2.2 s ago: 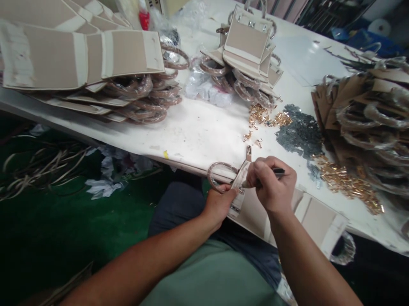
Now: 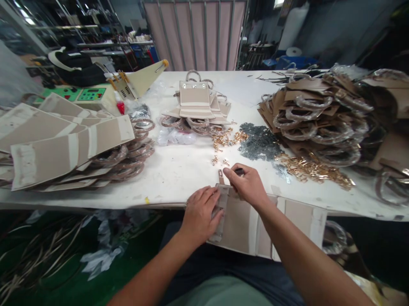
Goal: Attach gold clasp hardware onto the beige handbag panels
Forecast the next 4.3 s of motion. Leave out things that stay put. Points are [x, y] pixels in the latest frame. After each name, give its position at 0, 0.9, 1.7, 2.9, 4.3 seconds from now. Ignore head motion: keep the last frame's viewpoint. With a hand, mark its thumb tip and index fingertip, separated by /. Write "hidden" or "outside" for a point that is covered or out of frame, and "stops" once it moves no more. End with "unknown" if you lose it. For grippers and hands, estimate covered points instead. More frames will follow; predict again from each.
beige handbag panel with handles: [267, 225] [256, 227] [252, 222] [253, 221] [250, 234]
metal hand tool with dark handle: [238, 173] [229, 190] [225, 197] [268, 152] [241, 216]
left hand: [218, 211]/[222, 194] [213, 187]/[217, 186] [210, 197]/[217, 187] [212, 204]/[217, 187] [213, 199]/[216, 188]
right hand: [225, 170]/[231, 182] [226, 189]/[226, 192] [225, 196]/[224, 196] [262, 156]/[262, 151] [222, 196]/[224, 199]

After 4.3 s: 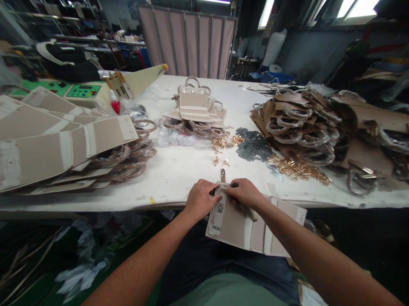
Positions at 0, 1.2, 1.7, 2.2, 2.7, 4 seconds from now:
metal hand tool with dark handle: [246, 209] [239, 179] [249, 175] [237, 175] [223, 173] [230, 172]
left hand: [219, 196]/[221, 186] [229, 180]/[217, 185] [226, 183]/[218, 187] stops
right hand: [228, 192]/[230, 195] [229, 178]/[229, 181] [260, 157]/[260, 172] [243, 157]/[246, 171] [214, 156]/[224, 172] [227, 158]/[234, 174]

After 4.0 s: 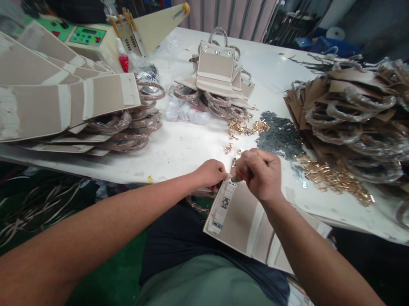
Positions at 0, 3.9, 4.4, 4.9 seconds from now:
beige handbag panel with handles: [263, 226] [203, 53] stops
beige handbag panel with handles: [67, 104] outside [26, 164] [146, 295]
left hand: [231, 176]/[224, 180] outside unknown

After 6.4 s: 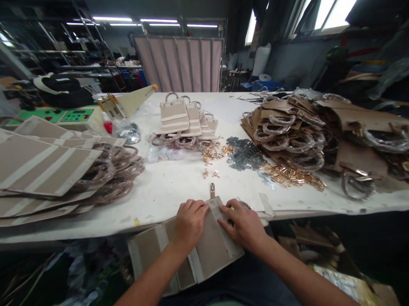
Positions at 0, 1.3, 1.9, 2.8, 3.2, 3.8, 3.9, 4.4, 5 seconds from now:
beige handbag panel with handles: [187, 248] [184, 238] [177, 242] [178, 247] [184, 245] [183, 248] [184, 248] [183, 248] [183, 245]
metal hand tool with dark handle: hidden hidden [254, 167] [255, 169] [245, 196] [238, 223] [239, 220] [240, 227] [243, 229]
square dark metal backing plate: hidden hidden hidden hidden [231, 201] [224, 225] stops
left hand: [206, 210]/[209, 208] [210, 217]/[212, 204] [209, 219]/[211, 204] [210, 221]/[210, 205] [213, 225]/[211, 206] [215, 226]/[212, 207] [215, 227]/[212, 207] [216, 227]/[213, 207] [224, 235]/[213, 206]
right hand: [221, 220]/[218, 208] [218, 215]/[215, 201] [246, 168]/[246, 168] [250, 173]/[250, 173] [233, 201]/[233, 196] [226, 224]/[226, 224] [226, 224]/[227, 224] [226, 225]/[228, 227] [228, 224]/[230, 227]

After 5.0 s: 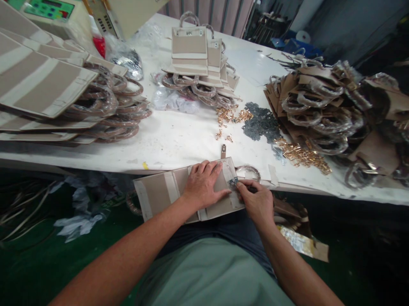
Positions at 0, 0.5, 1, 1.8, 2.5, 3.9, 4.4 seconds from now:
metal hand tool with dark handle: [252, 189] [248, 189] [253, 187] [234, 159] [236, 161] [245, 150] [237, 147]
small narrow metal backing plate: hidden hidden [237, 179] [224, 163] stops
left hand: [230, 191]/[223, 164] [229, 189]/[223, 164] [228, 189]/[222, 164] [222, 173]/[223, 163] [222, 167]/[225, 166] [223, 166]/[225, 165] [221, 163]/[218, 158]
right hand: [238, 182]/[237, 185] [236, 183]/[235, 186] [240, 181]/[239, 183] [228, 164]/[226, 164] [230, 164]/[227, 164] [258, 126]/[259, 142] [226, 141]/[232, 154]

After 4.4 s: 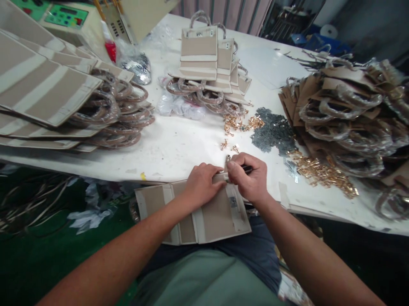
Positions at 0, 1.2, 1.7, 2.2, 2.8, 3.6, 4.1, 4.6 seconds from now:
metal hand tool with dark handle: [242, 170] [241, 170] [233, 175] [254, 175] [249, 179] [266, 205] [262, 198] [257, 196]
left hand: [224, 179]/[222, 172] [224, 176]/[219, 180] [225, 176]/[218, 181] [224, 176]/[218, 181] [225, 182]/[222, 173] [231, 240]/[237, 209] stops
right hand: [228, 162]/[236, 177] [234, 156]/[242, 174] [224, 166]/[234, 180] [242, 164]/[249, 181] [244, 163]/[249, 178] [266, 188]/[269, 202] [271, 178]/[272, 191] [258, 179]/[261, 192]

